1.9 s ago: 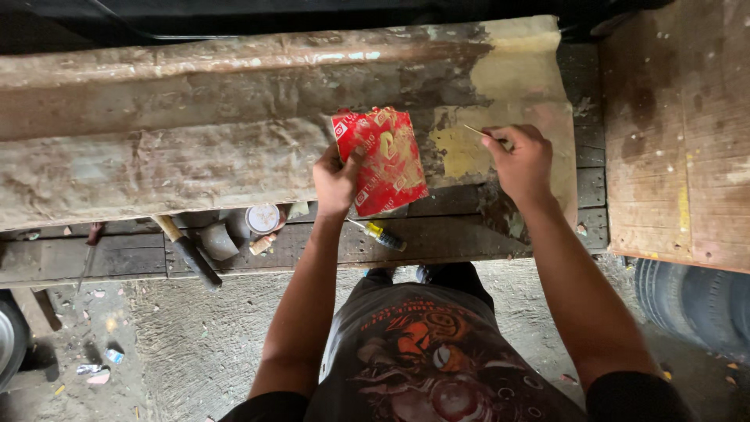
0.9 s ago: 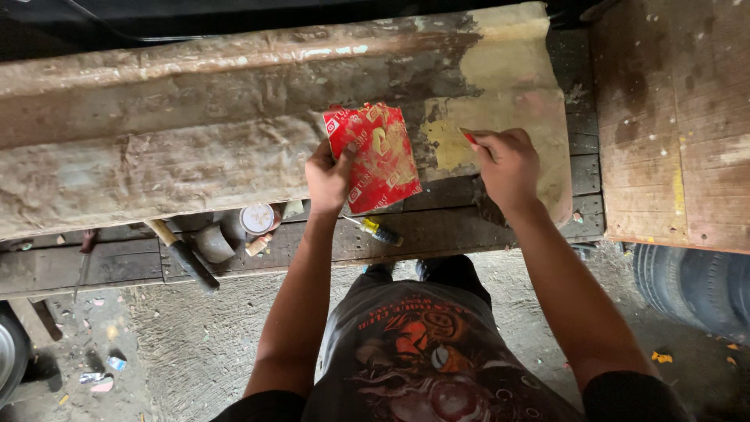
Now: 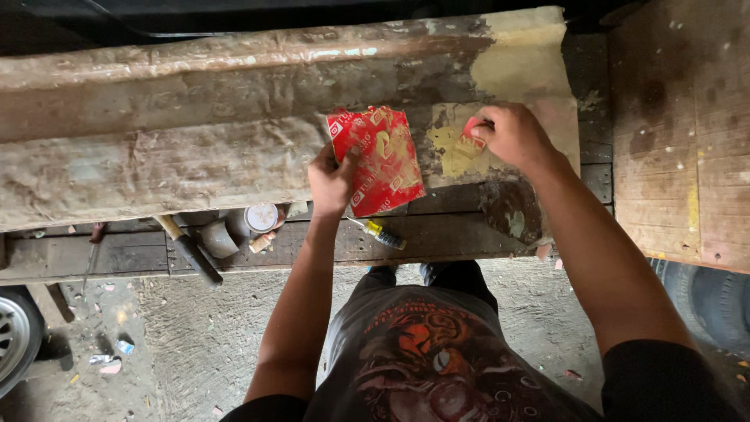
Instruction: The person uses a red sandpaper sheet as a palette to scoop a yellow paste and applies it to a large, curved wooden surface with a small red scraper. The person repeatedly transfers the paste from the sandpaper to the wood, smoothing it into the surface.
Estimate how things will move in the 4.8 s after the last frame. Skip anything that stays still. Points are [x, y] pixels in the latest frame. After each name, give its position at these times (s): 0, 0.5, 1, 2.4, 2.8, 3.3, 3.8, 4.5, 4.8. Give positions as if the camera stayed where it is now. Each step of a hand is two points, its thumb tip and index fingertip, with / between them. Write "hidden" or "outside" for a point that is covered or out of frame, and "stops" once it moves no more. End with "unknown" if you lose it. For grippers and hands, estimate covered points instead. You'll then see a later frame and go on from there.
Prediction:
small red scraper: [473, 131] [492, 107] [462, 130] [481, 142] [475, 116] [475, 161] [457, 122] [456, 165] [456, 186]
right hand: [475, 130]/[477, 121] [498, 106]/[504, 106] [466, 137]/[467, 134] [477, 142]/[482, 143] [481, 122]/[483, 122] [482, 165]/[481, 161] [462, 130]/[464, 125] [463, 174]/[464, 168] [465, 188]/[465, 182]

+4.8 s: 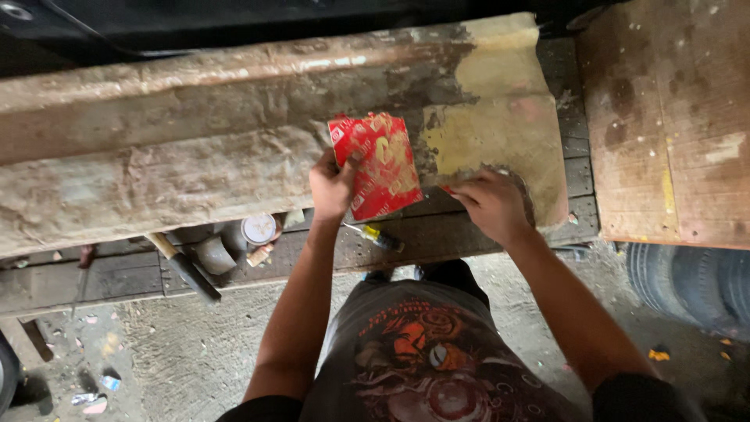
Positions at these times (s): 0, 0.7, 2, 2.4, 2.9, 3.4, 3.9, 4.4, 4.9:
small red scraper: [449, 190] [457, 129] [449, 133] [449, 153] [485, 169] [488, 138] [442, 122] [443, 129] [472, 105]
right hand: [458, 192]/[457, 186] [464, 134]/[468, 129] [453, 140]/[455, 133] [459, 160]/[456, 156] [480, 167]/[479, 163] [494, 135]/[496, 132] [446, 119]/[451, 115] [444, 124]/[447, 119] [478, 94]/[481, 99]

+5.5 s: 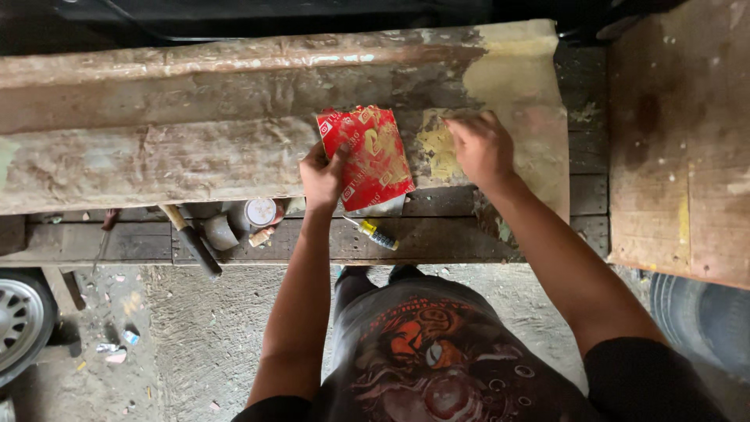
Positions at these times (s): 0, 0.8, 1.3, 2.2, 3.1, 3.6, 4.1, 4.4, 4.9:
red sandpaper sheet: [366, 157] [376, 159] [372, 158] [378, 192] [380, 194] [381, 206] [377, 209] [375, 199] [345, 170]
small red scraper: [448, 121] [476, 123] [445, 154] [404, 154] [392, 168] [425, 153] [413, 164] [400, 176] [447, 129]
left hand: [344, 147]/[345, 144] [355, 145]/[357, 144] [350, 147]/[352, 142] [358, 171]/[359, 181] [353, 178]/[357, 187] [354, 193]/[360, 193] [353, 192]/[360, 190] [350, 182]/[356, 185] [320, 156]/[326, 156]
right hand: [453, 127]/[450, 123] [473, 127]/[476, 122] [444, 153]/[445, 149] [408, 147]/[407, 137] [400, 188]/[396, 178] [433, 152]/[430, 146] [414, 160]/[413, 151] [401, 171]/[400, 165] [453, 133]/[455, 124]

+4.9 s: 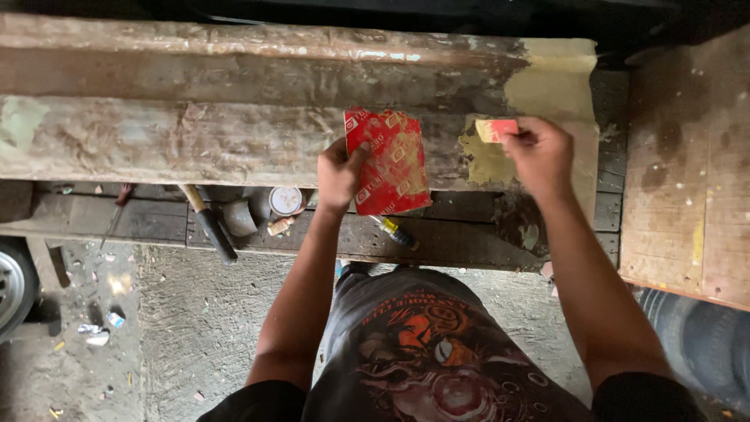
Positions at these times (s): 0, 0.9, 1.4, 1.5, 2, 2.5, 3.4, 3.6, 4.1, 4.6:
small red scraper: [496, 130] [461, 159] [484, 140] [478, 137] [465, 160] [474, 141] [451, 146] [458, 158] [475, 143] [466, 131]
right hand: [502, 135]/[505, 126] [476, 173]/[464, 156] [491, 150]/[487, 134] [487, 147]/[481, 130] [482, 170]/[469, 159] [486, 147]/[476, 135] [478, 148]/[457, 145] [479, 163]/[459, 157] [482, 140]/[484, 131] [468, 128]/[475, 126]

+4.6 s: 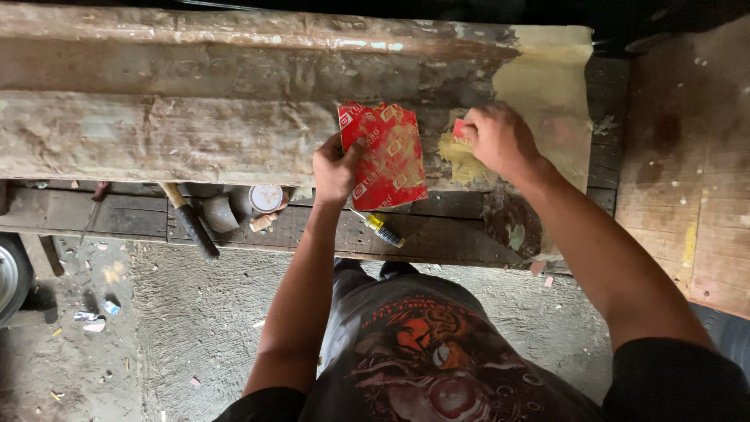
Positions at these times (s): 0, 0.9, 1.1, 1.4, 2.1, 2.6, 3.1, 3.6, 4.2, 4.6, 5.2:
small red scraper: [461, 130] [456, 157] [473, 155] [473, 134] [461, 117] [463, 112] [459, 139] [474, 121] [471, 106] [465, 105] [471, 139]
right hand: [463, 127]/[470, 125] [466, 164]/[466, 163] [476, 155]/[477, 152] [479, 133]/[481, 127] [466, 112]/[473, 111] [475, 111]/[467, 112] [473, 144]/[463, 142] [480, 119]/[478, 110] [471, 101]/[468, 100] [472, 102]/[466, 103] [479, 133]/[475, 134]

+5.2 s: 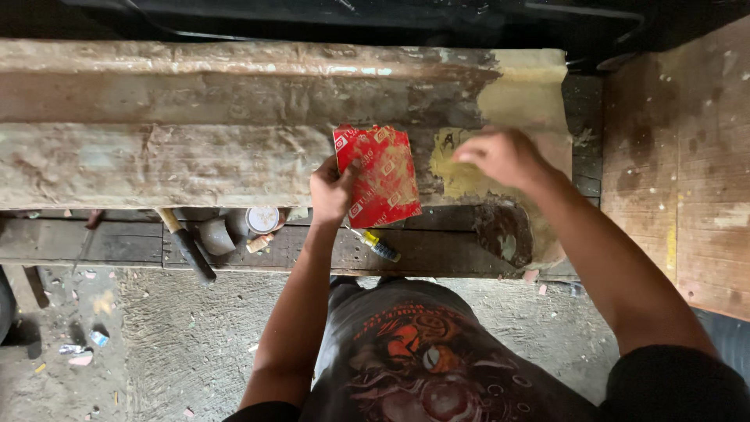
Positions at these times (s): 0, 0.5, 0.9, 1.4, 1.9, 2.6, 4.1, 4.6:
red sandpaper sheet: [377, 177] [376, 175] [377, 176] [375, 176] [371, 173] [360, 169] stops
small red scraper: [457, 158] [449, 148] [456, 126] [491, 145] [453, 188] [452, 166] [434, 162] [434, 162]
left hand: [356, 162]/[356, 159] [353, 163]/[356, 162] [355, 164]/[357, 162] [355, 162]/[356, 161] [348, 159]/[350, 162] [340, 156]/[334, 157] [461, 209]/[455, 188] [448, 207]/[438, 181]
right hand: [465, 153]/[461, 154] [449, 149]/[453, 139] [457, 124]/[459, 123] [491, 145]/[492, 141] [464, 198]/[456, 184] [462, 164]/[463, 160] [448, 153]/[454, 146] [444, 155]/[435, 142]

